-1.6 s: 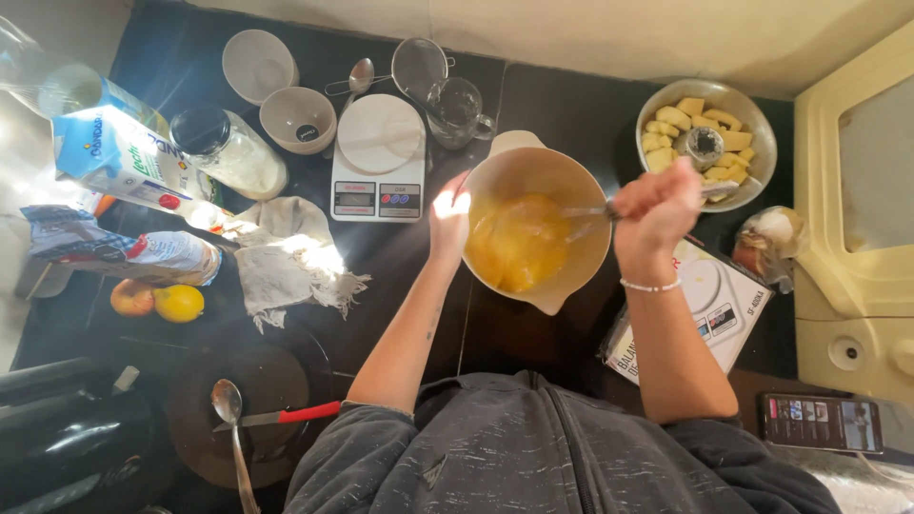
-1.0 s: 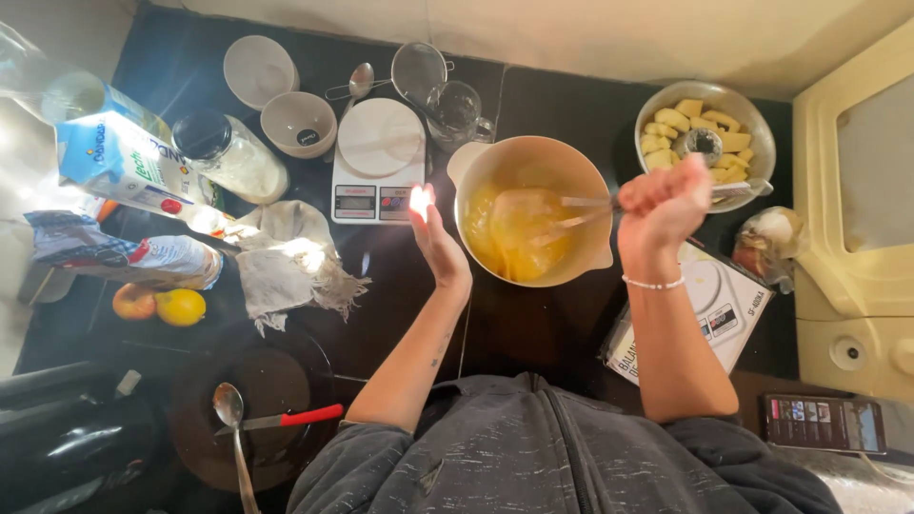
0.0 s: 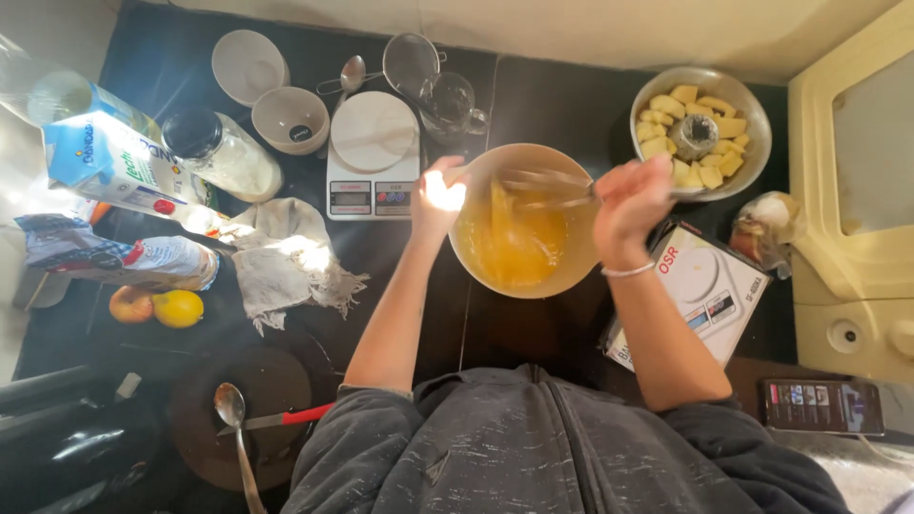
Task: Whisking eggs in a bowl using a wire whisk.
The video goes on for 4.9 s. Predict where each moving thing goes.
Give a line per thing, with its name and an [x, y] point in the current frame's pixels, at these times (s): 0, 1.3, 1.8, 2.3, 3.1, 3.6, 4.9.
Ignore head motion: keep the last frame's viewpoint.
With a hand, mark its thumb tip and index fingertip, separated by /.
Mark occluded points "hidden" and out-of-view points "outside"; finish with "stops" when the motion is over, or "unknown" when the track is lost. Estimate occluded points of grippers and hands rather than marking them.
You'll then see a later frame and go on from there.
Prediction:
metal wire whisk: [594, 190] [580, 218] [584, 198] [609, 186] [596, 207] [589, 193] [590, 208]
left hand: [467, 180]/[463, 163] [464, 221]/[449, 198] [467, 217]/[454, 202] [467, 219]/[457, 205] [467, 222]/[456, 204] [467, 221]/[456, 203] [454, 218]/[443, 194]
right hand: [674, 153]/[642, 194] [639, 161]/[626, 197] [647, 167]/[625, 203] [698, 150]/[674, 193] [659, 155]/[645, 186] [648, 162]/[629, 197] [648, 148]/[644, 187]

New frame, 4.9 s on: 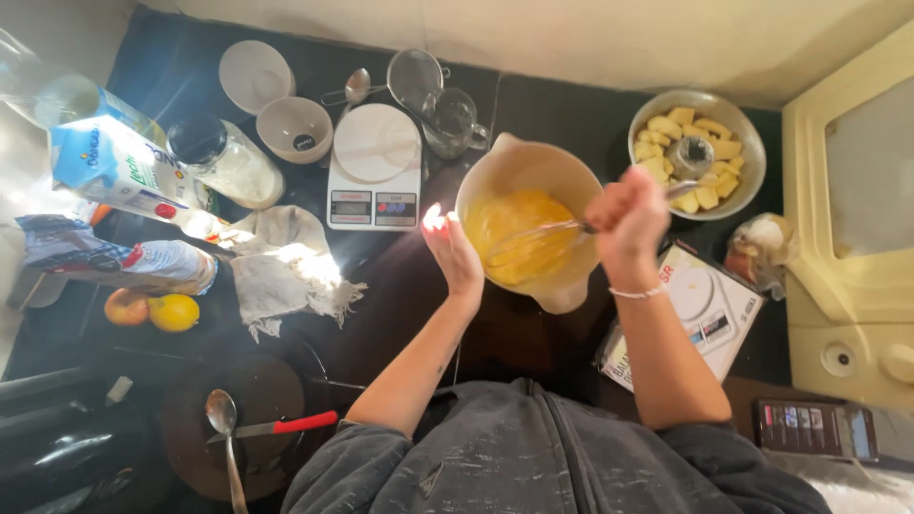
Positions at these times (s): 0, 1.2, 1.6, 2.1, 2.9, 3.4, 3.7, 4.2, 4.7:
metal wire whisk: [588, 224] [592, 227] [617, 207] [589, 226] [585, 218] [616, 207] [608, 209] [588, 229] [606, 209]
left hand: [454, 230]/[444, 206] [464, 224]/[455, 207] [464, 227]/[457, 208] [462, 226]/[454, 210] [453, 221]/[462, 192] [441, 220]/[435, 210] [457, 177]/[453, 158] [458, 201]/[465, 181] [464, 225]/[461, 205]
right hand: [646, 168]/[642, 205] [657, 181]/[643, 211] [701, 166]/[677, 208] [653, 178]/[641, 209] [644, 183]/[619, 219] [714, 175]/[683, 216] [690, 170]/[669, 213] [649, 180]/[637, 214] [673, 176]/[616, 193]

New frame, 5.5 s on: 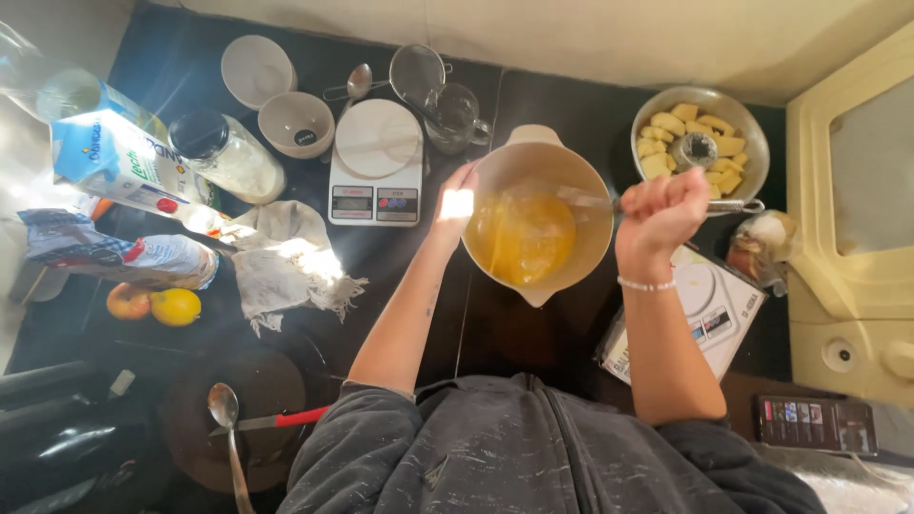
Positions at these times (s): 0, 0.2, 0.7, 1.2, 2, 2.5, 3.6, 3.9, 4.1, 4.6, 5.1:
metal wire whisk: [618, 204] [594, 222] [599, 214] [617, 208] [588, 225] [602, 207] [625, 205] [624, 206] [595, 224] [583, 219] [601, 207]
left hand: [476, 174]/[484, 162] [465, 196]/[463, 173] [445, 197]/[438, 184] [459, 194]/[452, 182] [429, 205]/[409, 197] [465, 207]/[461, 183] [449, 196]/[433, 174] [461, 191]/[449, 171] [458, 194]/[451, 172] [451, 219]/[431, 209] [458, 230]/[454, 216]
right hand: [709, 171]/[678, 208] [663, 173]/[643, 203] [664, 188]/[642, 216] [708, 177]/[682, 213] [654, 177]/[637, 214] [662, 189]/[621, 204] [726, 177]/[691, 208] [722, 177]/[691, 212] [666, 177]/[645, 206] [642, 185]/[625, 218] [693, 184]/[665, 214]

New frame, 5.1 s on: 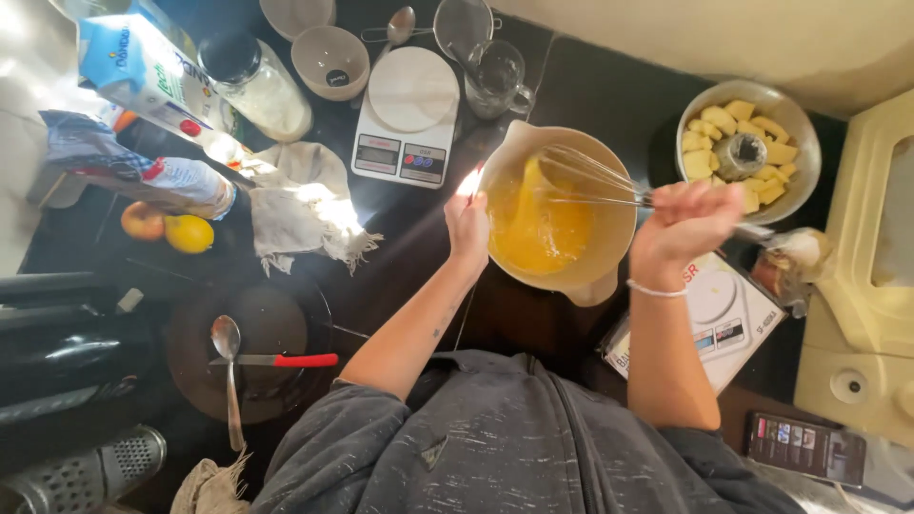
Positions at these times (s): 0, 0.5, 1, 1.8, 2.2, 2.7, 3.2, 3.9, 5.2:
beige mixing bowl: [557, 211] [485, 235] [465, 245] [420, 240] [428, 240] [416, 237] [421, 235] [411, 237] [421, 241]
metal wire whisk: [643, 197] [559, 236] [511, 246] [443, 222] [448, 226] [449, 230] [441, 227] [468, 217] [437, 238]
left hand: [487, 199]/[484, 185] [412, 245]/[399, 218] [392, 266]/[375, 240] [357, 206]/[364, 178] [377, 189]/[387, 175] [366, 179]/[356, 152] [380, 305]/[373, 301] [318, 253]/[326, 246] [324, 214]/[326, 210]
right hand: [748, 186]/[710, 214] [626, 170]/[605, 216] [547, 175]/[550, 218] [476, 157]/[476, 195] [469, 147]/[480, 188] [471, 159]/[477, 200] [478, 175]/[484, 215] [507, 136]/[516, 184] [453, 168]/[474, 207]

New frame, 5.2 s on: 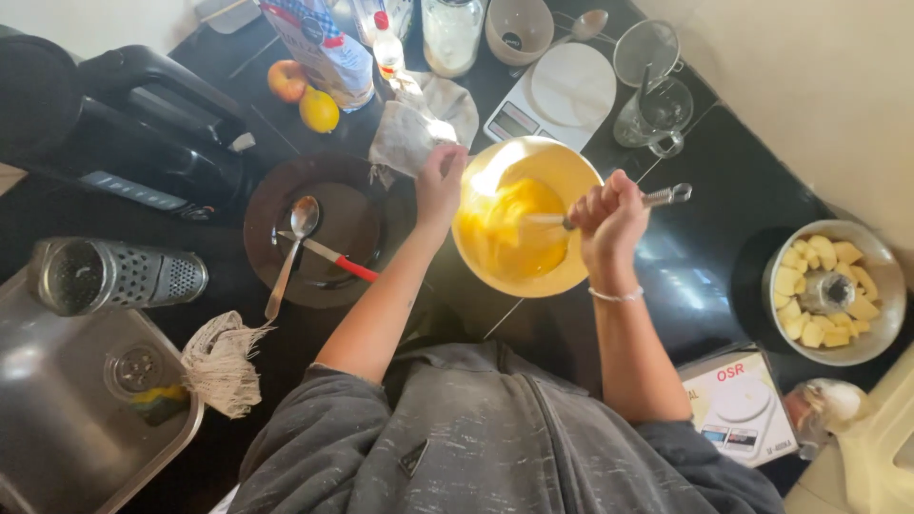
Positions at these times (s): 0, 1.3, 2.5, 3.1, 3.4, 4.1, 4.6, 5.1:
metal wire whisk: [571, 221] [578, 220] [603, 226] [611, 226] [629, 225] [625, 208] [626, 230] [588, 231]
left hand: [463, 149]/[462, 147] [452, 186]/[452, 181] [454, 183]/[459, 175] [451, 182]/[454, 178] [458, 182]/[455, 169] stops
right hand: [626, 168]/[622, 212] [628, 170]/[621, 207] [667, 169]/[654, 214] [701, 181]/[674, 224] [740, 192]/[691, 228] [737, 211]/[671, 221] [735, 199]/[697, 233] [653, 192]/[641, 226]

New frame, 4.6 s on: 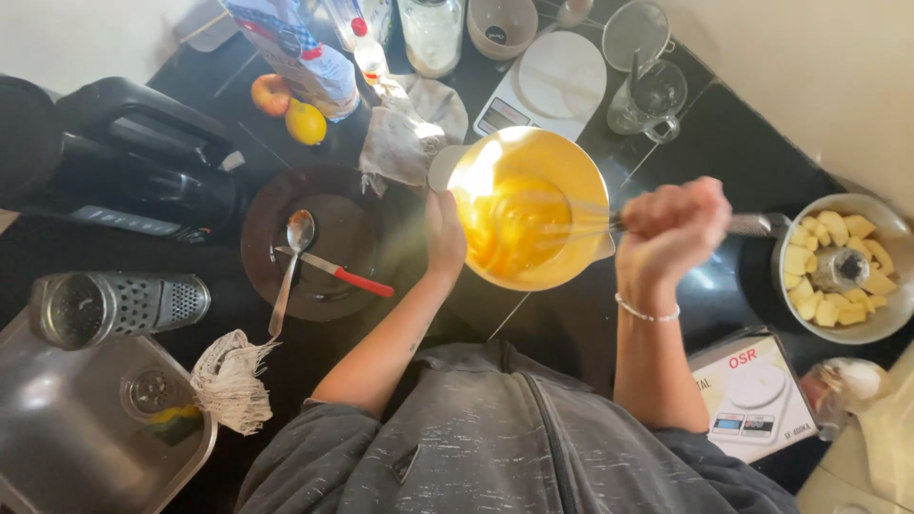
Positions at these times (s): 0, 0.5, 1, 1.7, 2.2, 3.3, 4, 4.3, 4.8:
beige mixing bowl: [527, 208] [526, 207] [525, 206] [520, 207] [519, 206] [525, 210] [510, 211] [482, 225] [464, 225]
metal wire whisk: [620, 223] [581, 228] [572, 220] [598, 228] [565, 227] [452, 223] [456, 205] [435, 224] [386, 228]
left hand: [446, 186]/[446, 172] [446, 186]/[441, 173] [444, 188]/[440, 176] [437, 190]/[434, 180] [441, 187]/[433, 176] [436, 193]/[449, 234] [416, 152]/[432, 198] [394, 179]/[417, 223] [360, 198]/[385, 234]
right hand: [730, 184]/[693, 221] [644, 183]/[634, 219] [634, 190]/[617, 229] [680, 179]/[657, 224] [628, 187]/[613, 228] [579, 214]/[597, 180] [574, 238]/[566, 231] [547, 265]/[543, 267] [511, 280]/[495, 277]

